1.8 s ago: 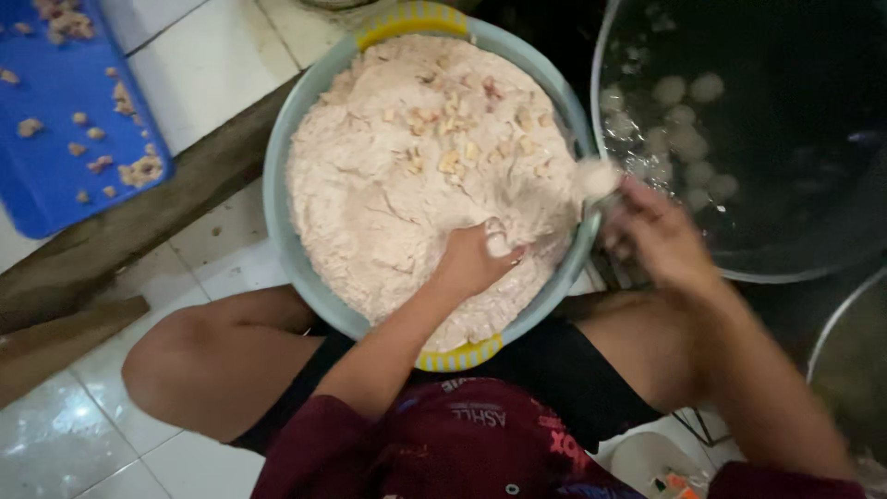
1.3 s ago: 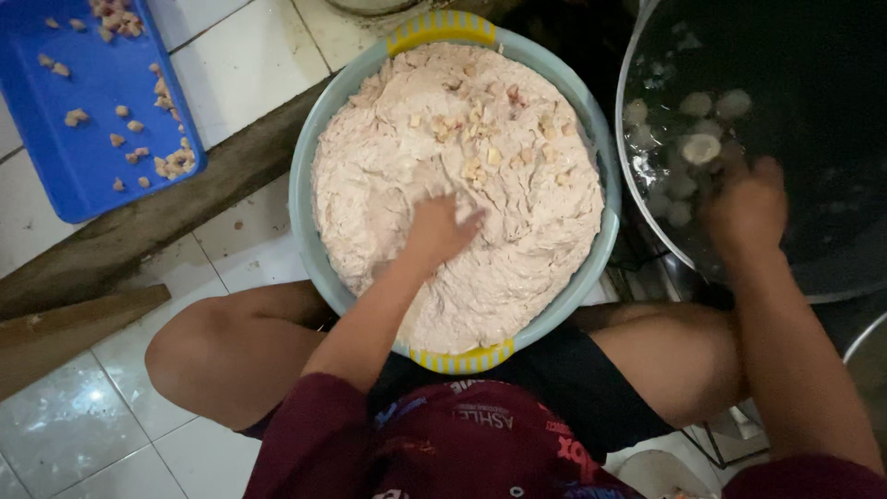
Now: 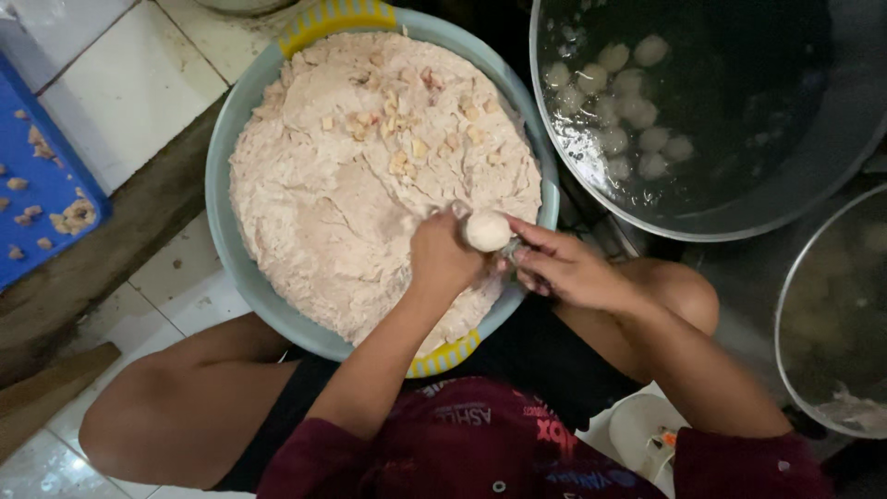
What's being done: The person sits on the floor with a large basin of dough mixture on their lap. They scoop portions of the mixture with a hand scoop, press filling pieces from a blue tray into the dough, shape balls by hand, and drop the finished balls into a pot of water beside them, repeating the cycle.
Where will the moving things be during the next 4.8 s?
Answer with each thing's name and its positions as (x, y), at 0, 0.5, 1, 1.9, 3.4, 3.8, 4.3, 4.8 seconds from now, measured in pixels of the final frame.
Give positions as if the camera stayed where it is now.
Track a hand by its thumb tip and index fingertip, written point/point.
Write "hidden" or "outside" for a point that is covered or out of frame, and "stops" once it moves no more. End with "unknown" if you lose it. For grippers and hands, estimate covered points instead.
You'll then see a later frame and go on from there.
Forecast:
small metal hand scoop: (502, 241) (629, 127) (506, 240) (619, 126) (572, 173) (621, 162) (638, 144) (676, 131)
left hand: (490, 253)/(463, 226) (493, 225)/(484, 227) (506, 244)/(493, 228) (484, 206)/(456, 208) (515, 266)/(510, 247) (555, 308)/(564, 322) (488, 266)/(463, 245) (529, 246)/(519, 227)
right hand: (520, 254)/(503, 212) (630, 154)/(634, 120) (522, 256)/(506, 214) (621, 156)/(628, 125) (582, 205)/(588, 157) (622, 194)/(635, 147) (645, 167)/(654, 138) (666, 142)/(669, 119)

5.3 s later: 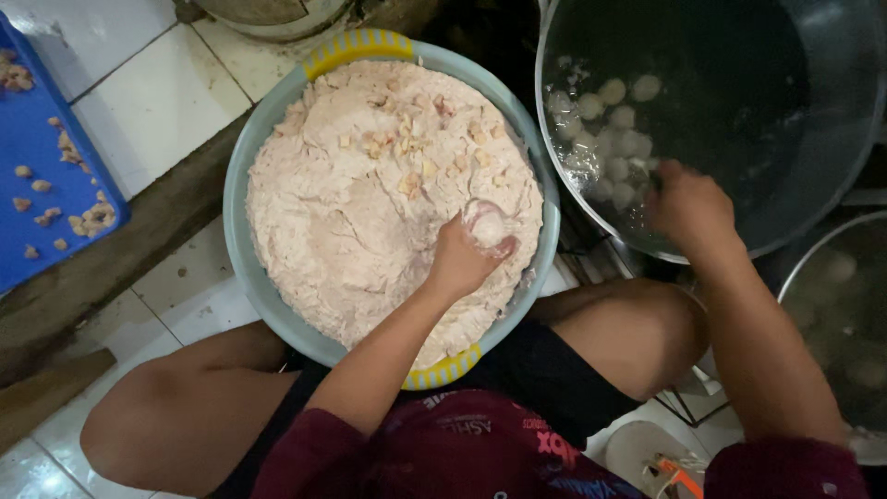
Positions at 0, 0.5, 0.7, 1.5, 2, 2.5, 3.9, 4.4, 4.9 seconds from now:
small metal hand scoop: (651, 175) (526, 235) (517, 254) (634, 133) (595, 157) (508, 245) (573, 188) (510, 257) (611, 161)
pale dough ball: (486, 227) (497, 239) (503, 246) hidden hidden hidden hidden hidden hidden
pale dough ball: hidden hidden hidden (445, 222) (477, 212) (495, 240) hidden hidden hidden
pale dough ball: hidden hidden hidden hidden hidden hidden (469, 232) (494, 247) (603, 152)
left hand: (511, 240)/(497, 222) (515, 242)/(501, 226) (516, 256)/(508, 239) (469, 222)/(454, 218) (502, 219)/(490, 208) (504, 240)/(495, 230) (488, 233)/(482, 233) (503, 256)/(491, 240) (484, 241)/(478, 250)
right hand: (645, 192)/(658, 173) (542, 265)/(535, 219) (531, 269)/(514, 233) (633, 164)/(645, 120) (598, 189)/(612, 169) (525, 259)/(514, 227) (593, 217)/(596, 200) (528, 273)/(511, 244) (616, 173)/(618, 151)

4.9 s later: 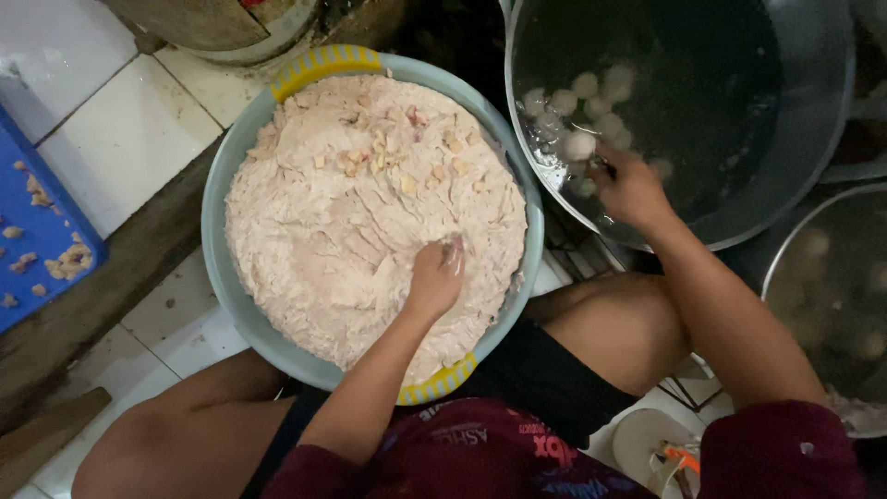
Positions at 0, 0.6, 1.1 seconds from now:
small metal hand scoop: (586, 152) (502, 248) (550, 186)
pale dough ball: hidden (479, 247) (539, 176)
left hand: (468, 243)/(463, 252) (497, 251)/(490, 243) (477, 262)/(456, 249)
right hand: (593, 165)/(593, 142) (520, 273)/(508, 231) (570, 204)/(550, 184)

